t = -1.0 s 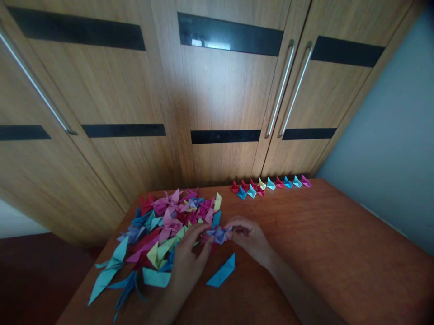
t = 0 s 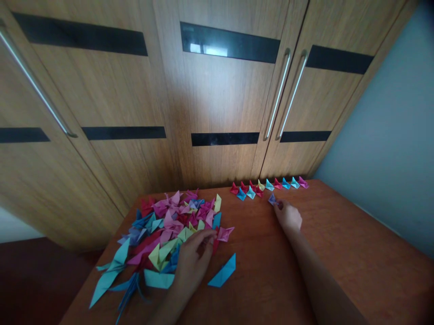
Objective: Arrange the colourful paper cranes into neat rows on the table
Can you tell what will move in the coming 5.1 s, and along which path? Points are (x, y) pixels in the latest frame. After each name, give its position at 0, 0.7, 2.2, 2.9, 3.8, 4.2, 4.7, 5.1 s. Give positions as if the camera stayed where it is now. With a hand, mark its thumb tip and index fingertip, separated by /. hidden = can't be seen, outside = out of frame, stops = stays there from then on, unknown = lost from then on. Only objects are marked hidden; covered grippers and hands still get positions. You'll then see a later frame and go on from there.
small purple paper crane: (273, 200) (268, 192) stops
small pink paper crane: (224, 234) (224, 234) (229, 234) (222, 237) (229, 224) (287, 200) (280, 191) (279, 191)
left hand: (211, 240)/(217, 235) (212, 241)/(219, 237) (219, 235)/(222, 235) (213, 242)/(216, 241) (211, 237)/(216, 233) (218, 243)/(224, 243) (220, 247)/(227, 247) (222, 247)/(228, 250)
right hand: (275, 204)/(277, 204) (271, 195)/(273, 194) (266, 213)/(264, 214) (233, 236)/(228, 233) (243, 224)/(238, 227) (292, 203)/(293, 204) (283, 197)/(285, 191) (282, 195)/(283, 189)

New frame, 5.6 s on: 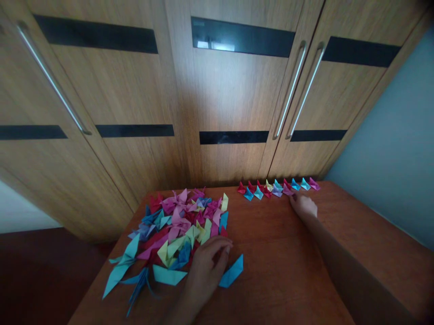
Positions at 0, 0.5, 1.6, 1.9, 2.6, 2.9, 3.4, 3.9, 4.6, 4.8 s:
light green paper crane: (176, 245) (176, 245) (189, 235) (188, 231) (196, 219) (227, 228) (229, 238) (230, 236) (260, 200) (303, 197)
left hand: (229, 248)/(236, 250) (227, 248)/(235, 247) (189, 241)/(190, 228) (191, 235)/(188, 224) (198, 223)/(196, 218) (223, 224)/(225, 236) (219, 232)/(224, 228) (222, 239)/(224, 234) (222, 235)/(223, 233) (225, 238)/(228, 239)
right hand: (290, 196)/(293, 190) (289, 202)/(294, 199) (275, 209)/(273, 204) (275, 209)/(273, 205) (275, 208)/(273, 204) (257, 216)/(253, 211) (237, 240)/(232, 240) (238, 238)/(235, 235) (273, 209)/(270, 209) (307, 203)/(310, 204)

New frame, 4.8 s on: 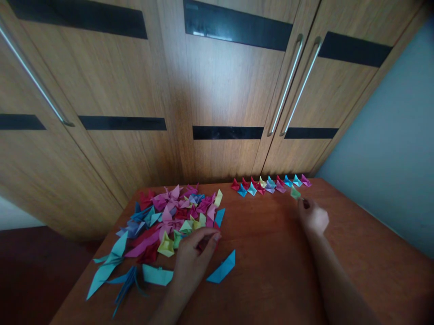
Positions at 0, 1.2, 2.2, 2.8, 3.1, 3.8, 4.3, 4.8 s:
light green paper crane: (186, 227) (186, 227) (186, 227) (189, 228) (191, 224) (209, 223) (223, 236) (222, 237)
left hand: (217, 235)/(220, 236) (219, 237)/(223, 241) (181, 226)/(183, 225) (184, 230)/(195, 220) (184, 226)/(190, 221) (200, 226)/(201, 224) (216, 237)/(220, 232) (215, 237)/(221, 236)
right hand: (299, 199)/(301, 200) (290, 192)/(294, 190) (285, 205)/(284, 205) (284, 206)/(283, 206) (284, 206)/(283, 206) (248, 216)/(246, 213) (230, 237)/(226, 234) (230, 239)/(224, 238)

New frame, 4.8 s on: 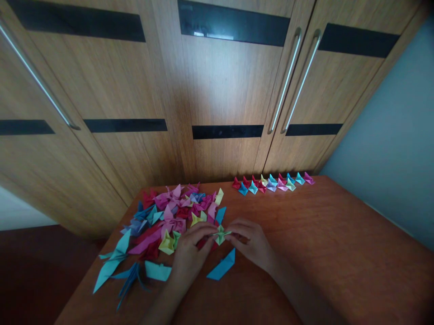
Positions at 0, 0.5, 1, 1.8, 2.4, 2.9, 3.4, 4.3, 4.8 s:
light green paper crane: (220, 235) (220, 235) (222, 237) (246, 200) (304, 191) (300, 185) stops
left hand: (214, 235)/(220, 234) (215, 235)/(220, 235) (216, 236)/(222, 234) (210, 229)/(214, 224) (217, 234)/(221, 233) (218, 235)/(223, 234) (219, 236)/(224, 235) (194, 225)/(195, 218) (189, 233)/(193, 227)
right hand: (229, 237)/(223, 236) (228, 238)/(223, 236) (229, 237)/(228, 241) (260, 208)/(257, 207) (307, 195)/(311, 197) (303, 189)/(307, 190) (302, 190)/(305, 190) (304, 195)/(307, 192) (278, 199)/(278, 196)

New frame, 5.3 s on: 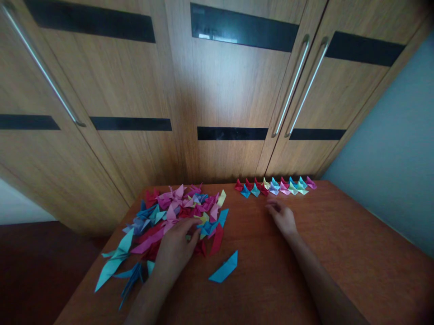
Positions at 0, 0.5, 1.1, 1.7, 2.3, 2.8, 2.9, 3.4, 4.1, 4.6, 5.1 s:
small blue paper crane: (207, 228) (220, 233) (223, 232) (239, 209) (319, 190) (311, 188) stops
left hand: (197, 231)/(201, 224) (211, 235)/(215, 231) (213, 234)/(217, 231) (211, 230)/(215, 225) (216, 235)/(221, 233) (217, 236)/(222, 234) (217, 236)/(222, 234) (214, 235)/(219, 231) (196, 230)/(200, 217) (197, 227)/(202, 216) (197, 231)/(203, 224)
right hand: (268, 206)/(267, 202) (227, 238)/(223, 229) (230, 234)/(224, 232) (251, 214)/(249, 214) (322, 198)/(324, 199) (313, 195)/(317, 195) (312, 195)/(317, 195) (315, 197)/(321, 197) (260, 210)/(258, 210) stops

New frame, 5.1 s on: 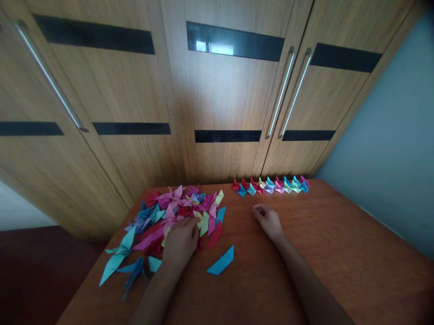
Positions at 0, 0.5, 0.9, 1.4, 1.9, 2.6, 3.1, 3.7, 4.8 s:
small yellow paper crane: (202, 220) (203, 218) (223, 228) (223, 231) (222, 229) (317, 194) (316, 192) stops
left hand: (195, 228)/(201, 221) (194, 226)/(202, 220) (208, 233)/(218, 228) (210, 234)/(220, 229) (214, 230)/(217, 230) (212, 230)/(215, 225) (212, 231)/(215, 226) (212, 230)/(216, 226) (183, 220)/(183, 208)
right hand: (256, 210)/(253, 210) (255, 210)/(253, 210) (240, 222)/(236, 215) (232, 233)/(226, 225) (231, 230)/(228, 232) (320, 200)/(323, 202) (317, 196)/(322, 198) (316, 196)/(320, 198) (322, 203)/(325, 201)

